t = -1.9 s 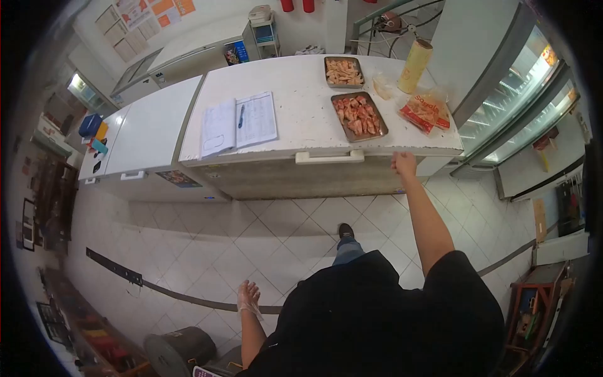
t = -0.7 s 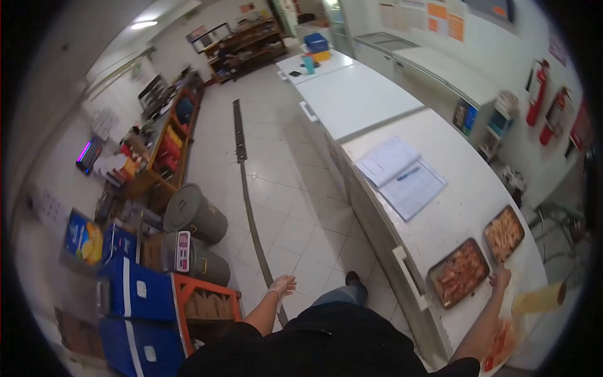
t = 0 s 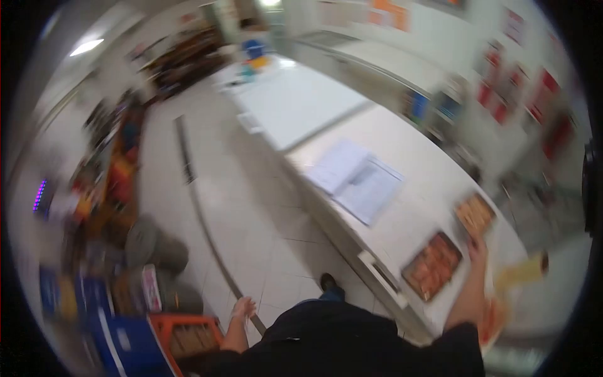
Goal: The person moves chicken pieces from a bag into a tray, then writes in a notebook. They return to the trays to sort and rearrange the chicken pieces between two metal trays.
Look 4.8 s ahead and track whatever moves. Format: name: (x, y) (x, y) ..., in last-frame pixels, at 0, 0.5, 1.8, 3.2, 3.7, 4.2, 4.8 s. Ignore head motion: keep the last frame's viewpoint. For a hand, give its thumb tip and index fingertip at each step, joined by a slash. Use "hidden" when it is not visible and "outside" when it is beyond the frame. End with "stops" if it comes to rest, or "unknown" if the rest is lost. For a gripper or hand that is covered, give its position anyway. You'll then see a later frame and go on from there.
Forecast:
left hand: (250, 297)/(251, 300) (254, 296)/(256, 299) (427, 227)/(427, 227) (430, 263)/(432, 260) (436, 271)/(438, 267) (443, 280)/(440, 269) (438, 276)/(436, 269)
right hand: (471, 236)/(472, 233) (474, 231)/(473, 230) (443, 288)/(447, 288) (460, 296)/(459, 292) stops

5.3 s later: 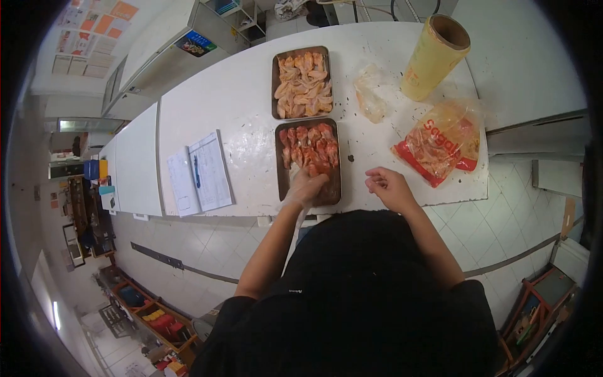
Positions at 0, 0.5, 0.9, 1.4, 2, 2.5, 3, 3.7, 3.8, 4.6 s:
handful of red chicken drumettes: (317, 172) (309, 62) (308, 60) (308, 62) (309, 61) (307, 62) (306, 59) stops
left hand: (325, 174)/(323, 173) (315, 66)/(315, 68) (309, 62)/(306, 61) (299, 54)/(303, 53) (301, 56)/(299, 47) (296, 52)/(291, 49) (313, 56)/(307, 53) (314, 59)/(308, 55) (313, 61)/(309, 57) (290, 171)/(285, 168)
right hand: (369, 183)/(368, 174) (383, 169)/(381, 162) (391, 168)/(390, 160) (394, 168)/(392, 159) (396, 169)/(394, 160) (395, 168)/(394, 162) (398, 171)/(396, 163) (400, 169)/(399, 162) (399, 170)/(397, 163) (379, 174)/(377, 166)

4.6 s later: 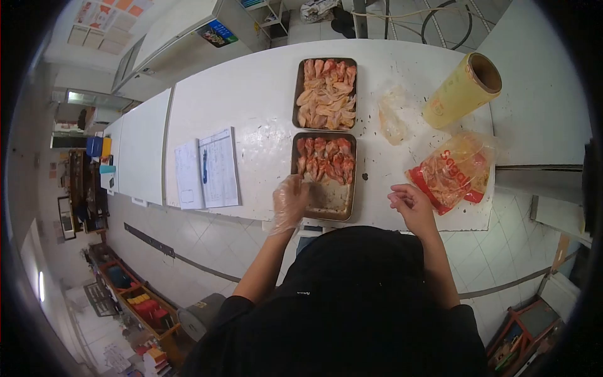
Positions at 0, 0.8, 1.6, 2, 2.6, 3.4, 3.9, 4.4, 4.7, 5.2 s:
pale chicken wing: hidden hidden (312, 103) (332, 194) (334, 198) (334, 198) (334, 198) hidden hidden hidden
pale chicken wing: hidden hidden hidden hidden (339, 98) (317, 197) (317, 197) hidden hidden hidden
pale chicken wing: hidden hidden hidden hidden hidden (341, 86) (328, 166) (330, 189) hidden hidden
pale chicken wing: hidden hidden hidden hidden hidden hidden hidden (345, 96) (329, 135) (326, 189)
left hand: (305, 183)/(300, 179) (327, 131)/(322, 122) (317, 102)/(315, 99) (345, 188)/(341, 185) (343, 98)/(335, 95) (345, 90)/(346, 75) (322, 159)/(321, 157) (348, 101)/(345, 100) (334, 125)/(330, 122) (341, 93)/(346, 79)
right hand: (394, 198)/(393, 190) (394, 199)/(393, 191) (405, 196)/(403, 186) (403, 201)/(402, 192) (411, 197)/(410, 188) (410, 201)/(409, 191) unknown

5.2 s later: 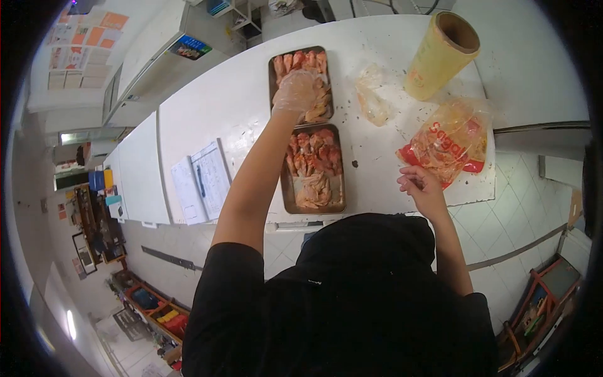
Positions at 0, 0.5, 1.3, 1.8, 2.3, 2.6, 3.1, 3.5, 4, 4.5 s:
handful of red chicken drumettes: (314, 163) (314, 163) (314, 163) (315, 165) (315, 161) (317, 158) (310, 170) (297, 177) (295, 185) (305, 179)
pale chicken wing: (306, 81) (301, 125) (309, 189) hidden hidden hidden hidden hidden hidden hidden
left hand: (312, 84)/(315, 68) (309, 110)/(306, 110) (305, 189)/(303, 187) (317, 165)/(311, 165) (333, 163)/(321, 148) (334, 158)/(328, 149) (320, 171)/(319, 156) (301, 169)/(303, 171) (294, 183)/(296, 161) (303, 183)/(304, 167)
right hand: (404, 181)/(403, 172) (418, 178)/(418, 170) (404, 193)/(403, 183) (402, 197)/(402, 188) (398, 191)/(398, 181) (395, 193)/(394, 182) (396, 178)/(392, 168) (386, 179)/(382, 169) (386, 180)/(382, 171) (383, 182)/(379, 173)

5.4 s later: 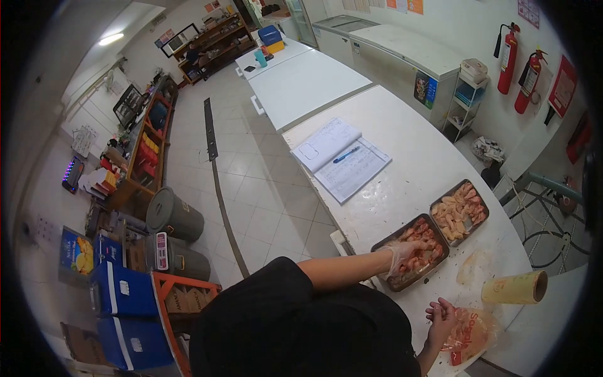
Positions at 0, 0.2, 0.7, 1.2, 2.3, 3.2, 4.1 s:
handful of red chicken drumettes: (415, 256) (413, 258) (412, 257) (412, 256) (416, 260) (415, 258) (388, 248)
left hand: (427, 245)/(423, 255) (427, 246)/(426, 257) (426, 241)/(432, 245) (424, 237)/(430, 247) (420, 261)/(425, 251) (420, 247)/(420, 250) (396, 236)/(401, 232)
right hand: (438, 305)/(440, 299) (436, 304)/(438, 298) (434, 305)/(437, 299) (436, 305)/(438, 299) (434, 304)/(437, 298) (433, 303)/(435, 297) (423, 283)/(424, 278)

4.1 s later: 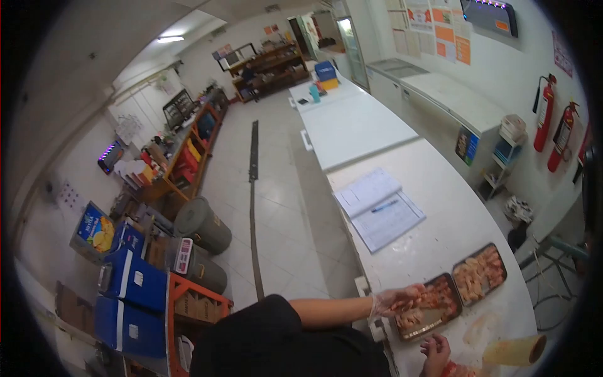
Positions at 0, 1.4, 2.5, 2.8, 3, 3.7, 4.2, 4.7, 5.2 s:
handful of red chicken drumettes: (407, 301) (256, 243) (325, 261) (350, 266) (370, 280) (415, 290) (430, 301) (443, 298) (436, 293)
left hand: (417, 291)/(421, 288) (256, 237)/(257, 235) unknown
right hand: (431, 337)/(433, 333) (307, 271)/(315, 268) unknown

